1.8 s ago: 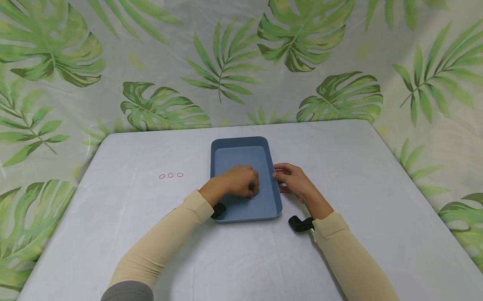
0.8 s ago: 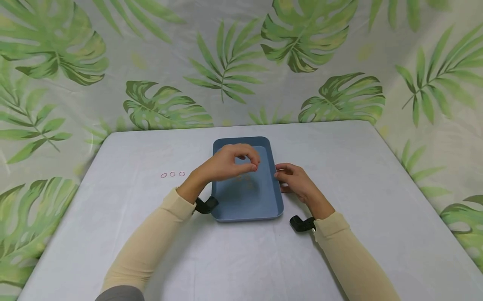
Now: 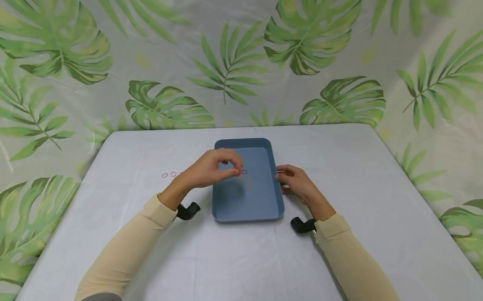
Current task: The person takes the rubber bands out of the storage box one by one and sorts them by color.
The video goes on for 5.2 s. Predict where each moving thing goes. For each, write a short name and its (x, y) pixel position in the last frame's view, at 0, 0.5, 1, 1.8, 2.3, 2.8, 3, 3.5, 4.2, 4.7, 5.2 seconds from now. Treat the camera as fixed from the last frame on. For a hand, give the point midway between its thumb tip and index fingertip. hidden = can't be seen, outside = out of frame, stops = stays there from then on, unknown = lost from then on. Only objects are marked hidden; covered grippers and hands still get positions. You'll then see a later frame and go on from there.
red rubber band: (239, 174) (210, 158) (189, 161) (193, 171) stops
left hand: (242, 172) (213, 161) (194, 160) (197, 169) (196, 170) (196, 171) (197, 170) (196, 162) (227, 154) (246, 158) (251, 162)

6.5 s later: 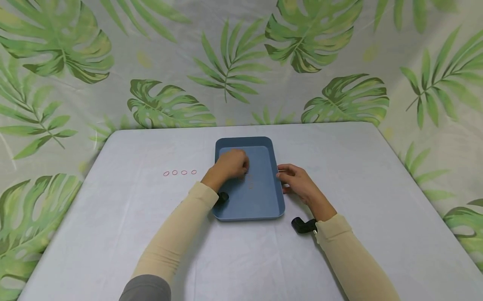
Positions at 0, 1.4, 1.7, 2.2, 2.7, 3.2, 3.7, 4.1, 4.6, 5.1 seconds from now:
red rubber band: hidden (214, 154) (202, 154) (202, 158) (204, 169) stops
left hand: (250, 171) (217, 154) (206, 155) (206, 158) (208, 167) (207, 169) (207, 171) (210, 160) (231, 157) (244, 158)

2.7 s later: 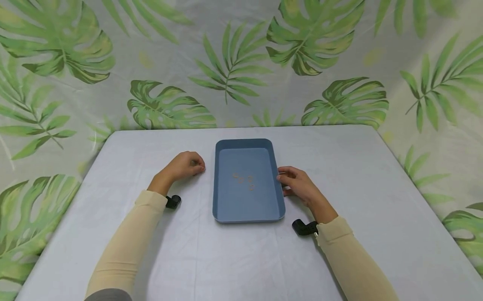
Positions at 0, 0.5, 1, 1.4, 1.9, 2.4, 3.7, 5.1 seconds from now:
orange rubber band: (251, 179) (251, 179) (251, 179) (251, 179) (251, 179) (251, 179) hidden (245, 159)
left hand: (208, 168) (207, 171) (207, 172) (210, 162) (231, 158) (244, 160) (254, 175) (248, 158)

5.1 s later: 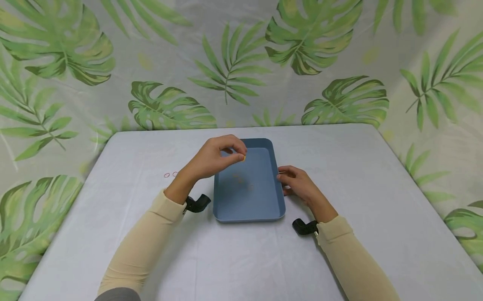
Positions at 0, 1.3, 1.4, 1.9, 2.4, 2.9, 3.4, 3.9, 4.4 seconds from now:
orange rubber band: (244, 158) (177, 183) (173, 185) (165, 185) stops
left hand: (247, 158) (181, 181) (179, 181) (170, 182) (170, 184) (173, 183) (172, 181) (179, 166) (209, 155)

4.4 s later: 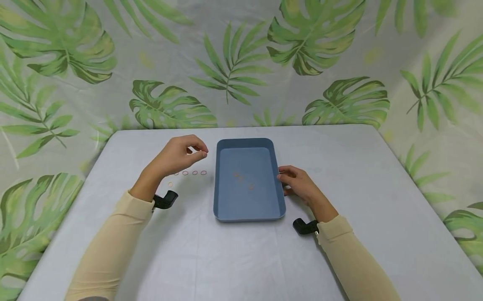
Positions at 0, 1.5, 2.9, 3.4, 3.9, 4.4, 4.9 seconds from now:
orange rubber band: (251, 187) hidden hidden (253, 164) (234, 151) (213, 157) (180, 169)
left hand: (210, 154) (259, 180) (257, 183) (257, 162) (238, 149) (216, 158) (184, 167)

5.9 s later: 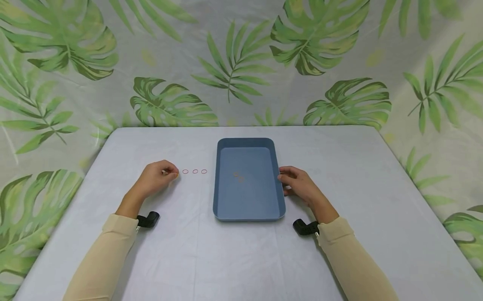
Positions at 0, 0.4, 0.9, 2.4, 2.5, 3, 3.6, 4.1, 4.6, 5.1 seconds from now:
left hand: (181, 173) (183, 175) (183, 176) (230, 147) (236, 148) (244, 158) (249, 168) (248, 173) stops

